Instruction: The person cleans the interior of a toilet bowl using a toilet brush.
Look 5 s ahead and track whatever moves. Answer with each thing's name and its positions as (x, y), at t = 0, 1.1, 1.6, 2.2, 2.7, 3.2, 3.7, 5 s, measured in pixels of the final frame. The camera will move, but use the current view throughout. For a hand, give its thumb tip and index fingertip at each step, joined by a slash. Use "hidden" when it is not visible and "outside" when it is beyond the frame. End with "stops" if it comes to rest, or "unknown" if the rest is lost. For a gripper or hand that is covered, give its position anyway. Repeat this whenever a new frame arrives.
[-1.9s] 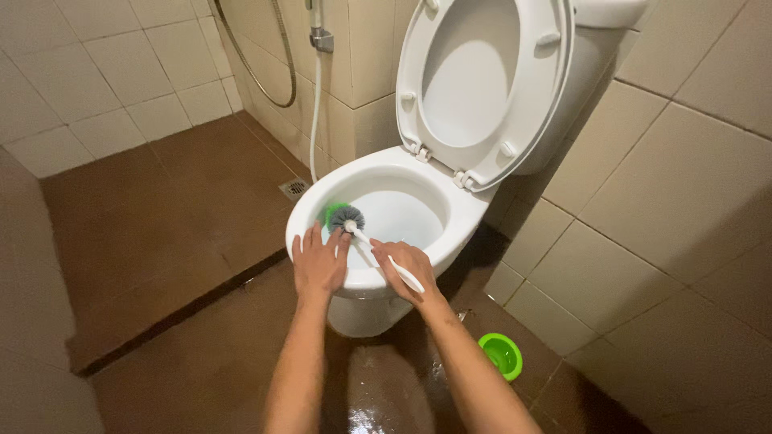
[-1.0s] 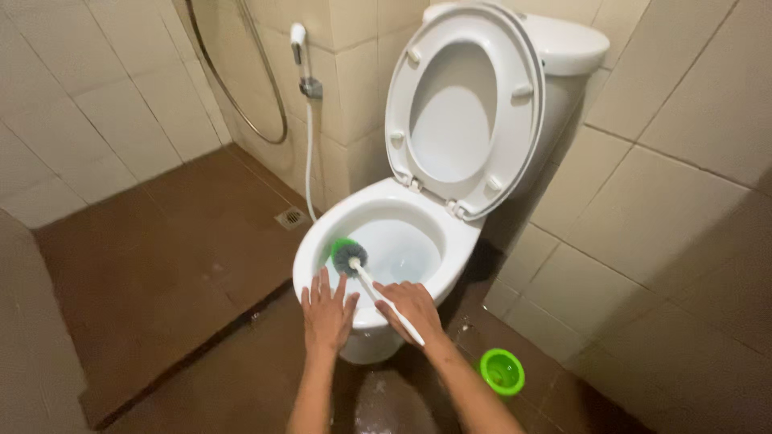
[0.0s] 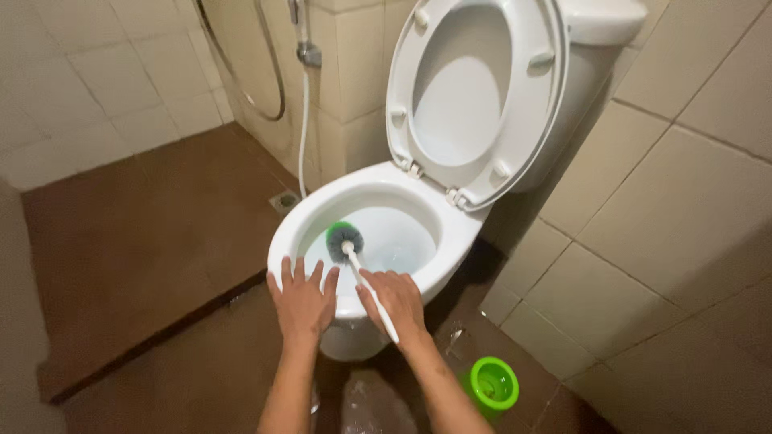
white-handled toilet brush with grey and green bristles: (362, 275) (364, 275) (354, 265) (356, 272) (357, 267) (348, 268) (346, 268) (366, 268)
left hand: (335, 271)/(319, 261) (336, 271)/(320, 258) (350, 279)/(320, 253) (351, 278)/(320, 248) (348, 279)/(331, 252) (348, 276)/(332, 251) (331, 261)/(327, 242) (347, 275)/(326, 245)
right hand: (358, 285)/(362, 271) (368, 285)/(369, 273) (364, 275)/(361, 267) (376, 273)/(368, 273) (377, 266)/(367, 262) (357, 278)/(357, 267) (350, 288)/(355, 270) (401, 256)/(381, 268)

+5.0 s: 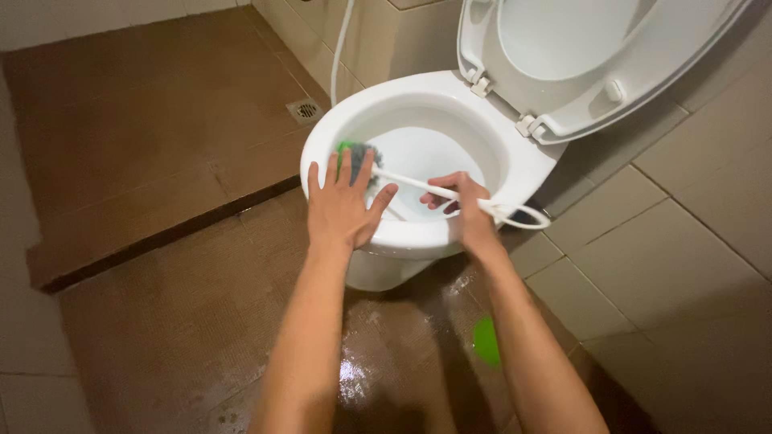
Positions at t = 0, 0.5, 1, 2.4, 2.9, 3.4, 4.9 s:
white-handled toilet brush with grey and green bristles: (416, 183) (414, 184) (416, 184) (424, 156) (430, 148) stops
left hand: (395, 188)/(369, 150) (393, 185)/(367, 151) (392, 186)/(367, 153) (395, 185)/(369, 149) (396, 170)/(376, 140) (394, 174)/(377, 142) (393, 155)/(372, 129)
right hand: (465, 172)/(432, 186) (433, 200)/(424, 188) (446, 190)/(425, 186) (470, 149)/(439, 159) (459, 150)/(438, 155) (458, 165)/(437, 166) (460, 116)/(434, 156)

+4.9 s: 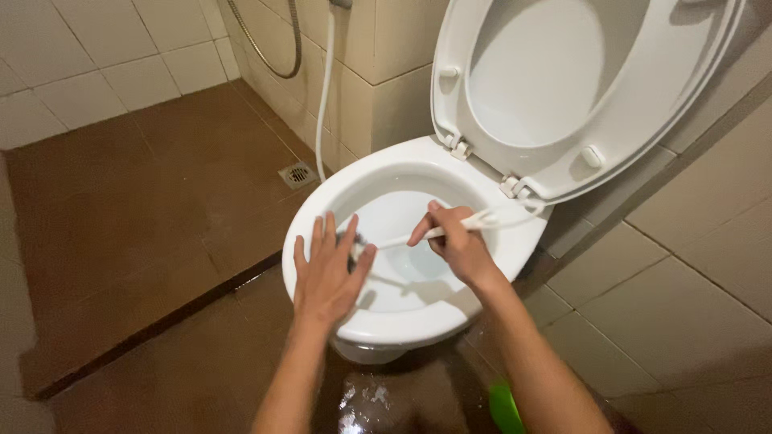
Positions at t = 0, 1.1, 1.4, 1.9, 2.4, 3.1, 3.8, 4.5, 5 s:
white-handled toilet brush with grey and green bristles: (410, 239) (401, 245) (400, 238) (432, 224) (389, 262) (401, 261) (422, 228) (377, 261) (370, 280)
left hand: (372, 249)/(352, 219) (369, 270)/(353, 249) (374, 279)/(360, 260) (372, 279)/(363, 263) (371, 279)/(362, 259) (372, 274)/(347, 237) (369, 268)/(357, 252) (367, 266)/(350, 242) (366, 267)/(352, 246)
right hand: (435, 207)/(415, 244) (434, 290)/(433, 261) (447, 284)/(431, 253) (470, 267)/(463, 248) (445, 288)/(439, 276) (445, 294)/(442, 293) (456, 266)/(451, 263) (419, 295)/(420, 296) (412, 325)/(416, 325)

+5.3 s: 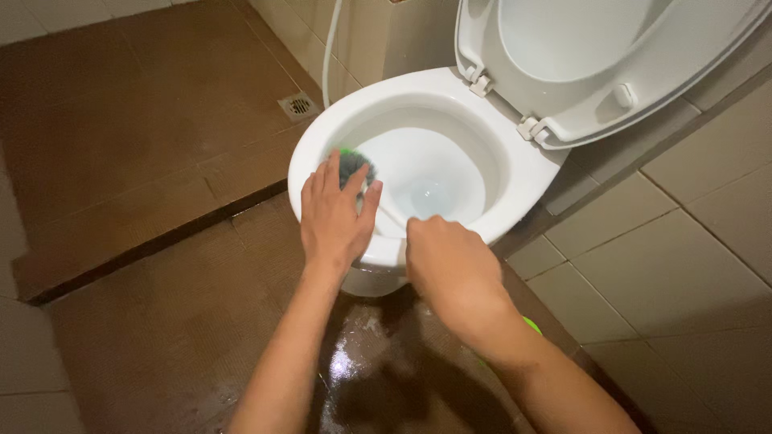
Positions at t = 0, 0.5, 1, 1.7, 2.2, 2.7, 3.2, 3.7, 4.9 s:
white-handled toilet brush with grey and green bristles: (382, 207) (382, 193) (397, 177) (447, 156) (444, 157) (427, 148) (405, 198) (401, 196) (385, 184)
left hand: (375, 184)/(363, 167) (370, 179)/(368, 165) (371, 179)/(367, 164) (369, 183)/(370, 174) (372, 184)/(373, 175) (371, 180)/(372, 168) (366, 180)/(364, 157) (369, 184)/(337, 158) (384, 205)/(365, 162)
right hand: (423, 252)/(428, 258) (420, 241)/(425, 245) (414, 220)/(415, 190) (440, 162)/(438, 160) (446, 168)/(447, 155) (426, 158)/(423, 164) (435, 236)/(402, 205) (420, 231)/(412, 201) (395, 224)/(403, 206)

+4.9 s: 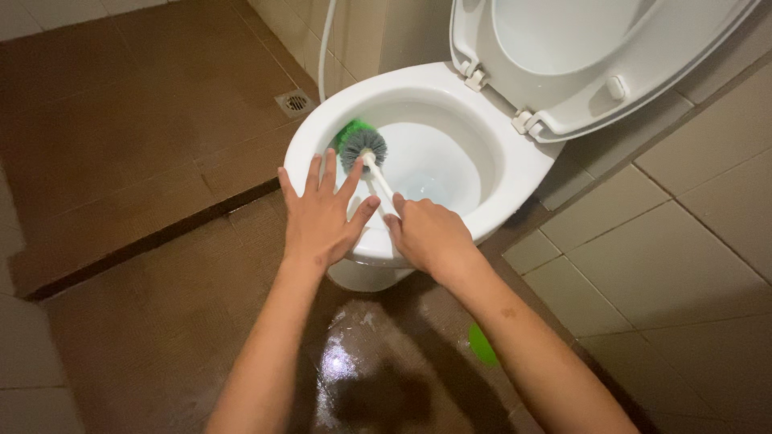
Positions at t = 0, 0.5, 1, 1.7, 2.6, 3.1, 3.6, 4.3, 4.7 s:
white-handled toilet brush with grey and green bristles: (380, 180) (376, 175) (380, 182) (383, 193) (438, 141) (405, 194) (407, 177) (392, 189) (399, 216)
left hand: (379, 200)/(360, 158) (386, 192)/(346, 154) (366, 191)/(338, 160) (369, 186)/(346, 160) (374, 192)/(360, 170) (371, 185)/(347, 149) (371, 185)/(350, 153) (372, 185)/(352, 158) (371, 186)/(343, 163)
right hand: (390, 219)/(398, 201) (391, 224)/(399, 200) (397, 226)/(405, 208) (397, 224)/(398, 205) (450, 158)/(444, 166) (432, 224)/(414, 198) (425, 211)/(419, 180) (403, 222)/(403, 193) (421, 246)/(414, 217)

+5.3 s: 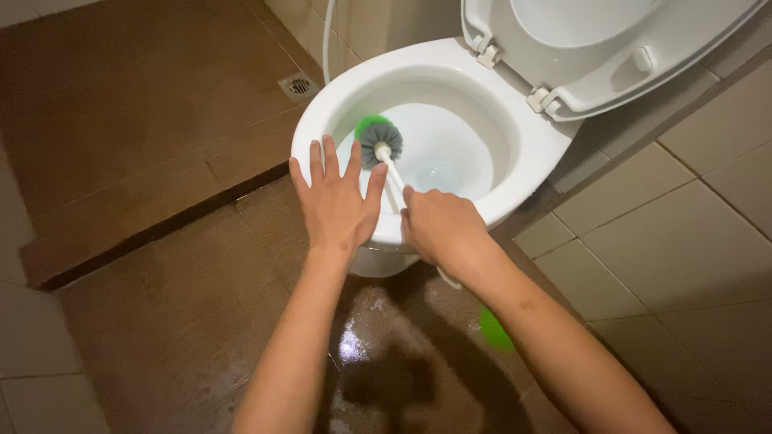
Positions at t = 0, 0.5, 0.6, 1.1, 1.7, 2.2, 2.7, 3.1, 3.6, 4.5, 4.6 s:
white-handled toilet brush with grey and green bristles: (398, 181) (392, 188) (388, 169) (450, 134) (407, 198) (402, 175) (404, 145) (435, 158) (423, 177) (475, 160) (481, 167)
left hand: (382, 169)/(354, 144) (380, 168)/(351, 138) (380, 169)/(351, 137) (382, 169)/(346, 125) (388, 176)/(358, 137) (386, 168)/(345, 137) stops
right hand: (407, 213)/(414, 205) (407, 221)/(408, 208) (398, 203)/(401, 178) (447, 142)/(454, 153) (453, 225)/(438, 200) (426, 209)/(423, 192) (426, 178)/(425, 164) (444, 180)/(448, 169) (473, 214)/(455, 189) (502, 181)/(500, 184) (505, 183)/(508, 184)

